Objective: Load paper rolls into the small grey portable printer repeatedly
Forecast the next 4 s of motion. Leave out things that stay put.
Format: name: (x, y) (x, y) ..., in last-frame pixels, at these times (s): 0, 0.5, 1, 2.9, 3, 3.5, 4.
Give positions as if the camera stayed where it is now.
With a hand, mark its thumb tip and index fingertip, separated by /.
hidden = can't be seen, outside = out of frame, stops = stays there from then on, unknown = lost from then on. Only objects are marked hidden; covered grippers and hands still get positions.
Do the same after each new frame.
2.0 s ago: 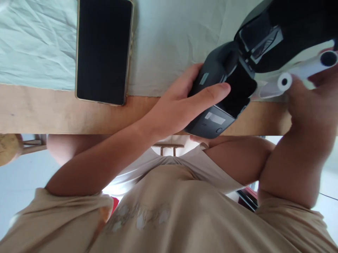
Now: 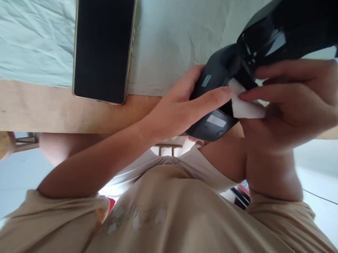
dark grey portable printer: (221, 91) (222, 92) (226, 90) (222, 92) (222, 92) (224, 100) (221, 91)
white paper roll with narrow core: (246, 103) (230, 104) (228, 123) (242, 98) (240, 98) (238, 107) (313, 87)
left hand: (227, 88)/(222, 83) (223, 114)/(224, 66) (224, 114)/(222, 68) (231, 74)/(226, 82) (230, 74)/(226, 83) (236, 100)/(231, 86) (226, 85)/(222, 70)

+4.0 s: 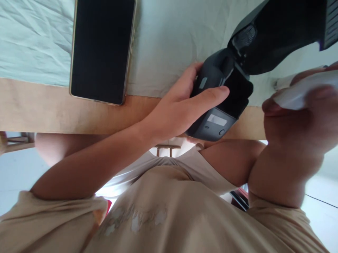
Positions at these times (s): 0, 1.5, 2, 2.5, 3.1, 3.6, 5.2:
dark grey portable printer: (219, 93) (220, 94) (220, 95) (222, 98) stops
white paper roll with narrow core: (307, 91) (264, 92) (264, 92) (264, 92) (264, 92) (264, 92) hidden
white paper roll with wide core: (288, 82) (303, 76) (305, 77) (307, 80) (305, 81) (302, 83) hidden
left hand: (224, 88)/(221, 73) (224, 92)/(223, 78) (218, 95)/(222, 78) (224, 99)/(224, 80) (224, 97)/(224, 81) (215, 100)/(223, 82) (224, 97)/(223, 79)
right hand: (336, 96)/(299, 63) (284, 88)/(311, 60) unknown

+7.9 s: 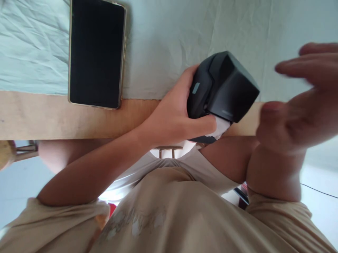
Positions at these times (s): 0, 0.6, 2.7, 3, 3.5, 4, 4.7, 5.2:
white paper roll with narrow core: hidden hidden hidden hidden (251, 92) hidden hidden (271, 79)
white paper roll with wide core: (221, 125) (215, 126) (226, 92) stops
left hand: (209, 117)/(213, 73) (225, 92)/(217, 68) (217, 90)/(214, 72) (216, 89)/(215, 71) (216, 91)/(215, 71) (215, 91)/(214, 71) (208, 93)/(213, 72) (211, 93)/(211, 72)
right hand: (257, 102)/(260, 72) (229, 113)/(243, 76) (307, 75)/(289, 74) (258, 89)/(262, 68) (238, 97)/(236, 80) (243, 100)/(233, 91) (232, 117)/(233, 107) (254, 95)/(260, 73)

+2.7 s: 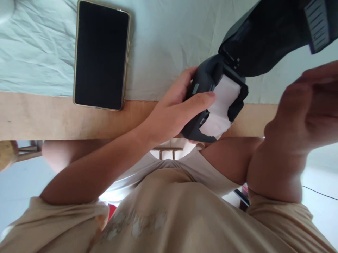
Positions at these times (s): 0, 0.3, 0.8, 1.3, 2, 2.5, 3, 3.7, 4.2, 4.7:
white paper roll with narrow core: hidden hidden (251, 94) hidden hidden (270, 82) (266, 86) stops
white paper roll with wide core: (226, 94) (226, 93) (226, 93) (227, 93) (226, 94) (227, 93) (228, 95) (219, 102) (265, 94) (314, 84)
left hand: (217, 93)/(214, 76) (216, 92)/(215, 74) (216, 94)/(215, 74) (215, 93)/(214, 75) (209, 96)/(213, 75) (211, 95)/(212, 75) (211, 94)/(213, 76) (212, 99)/(215, 83) (211, 103)/(212, 81) (212, 100)/(216, 79)
right hand: (303, 79)/(287, 78) (257, 92)/(261, 71) (238, 100)/(235, 83) (243, 102)/(232, 94) (232, 118)/(233, 109) (253, 97)/(258, 76) (259, 101)/(258, 100) (224, 108)/(221, 103) unknown

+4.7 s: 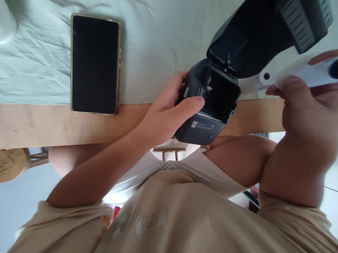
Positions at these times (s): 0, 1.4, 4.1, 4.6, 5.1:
white paper roll with narrow core: (259, 81) (250, 83) (277, 91) (258, 93) (254, 86)
white paper roll with wide core: (312, 74) (293, 66) stops
right hand: (276, 83)/(291, 75) (238, 90)/(247, 74) (256, 104)/(286, 67) (231, 101)/(260, 72) (241, 101)/(252, 70)

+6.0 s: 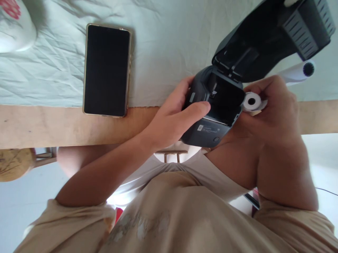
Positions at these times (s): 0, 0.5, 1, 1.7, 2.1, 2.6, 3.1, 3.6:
white paper roll with narrow core: (251, 102) (255, 101) (250, 106) (263, 104) (271, 93) (277, 90) (270, 91) (265, 94)
right hand: (234, 108)/(248, 97) (237, 104)/(247, 95) (235, 105)/(243, 102) (253, 107)/(254, 87) (264, 108)/(276, 67) (269, 92)/(274, 69) (265, 98)/(273, 72) (255, 109)/(279, 80)

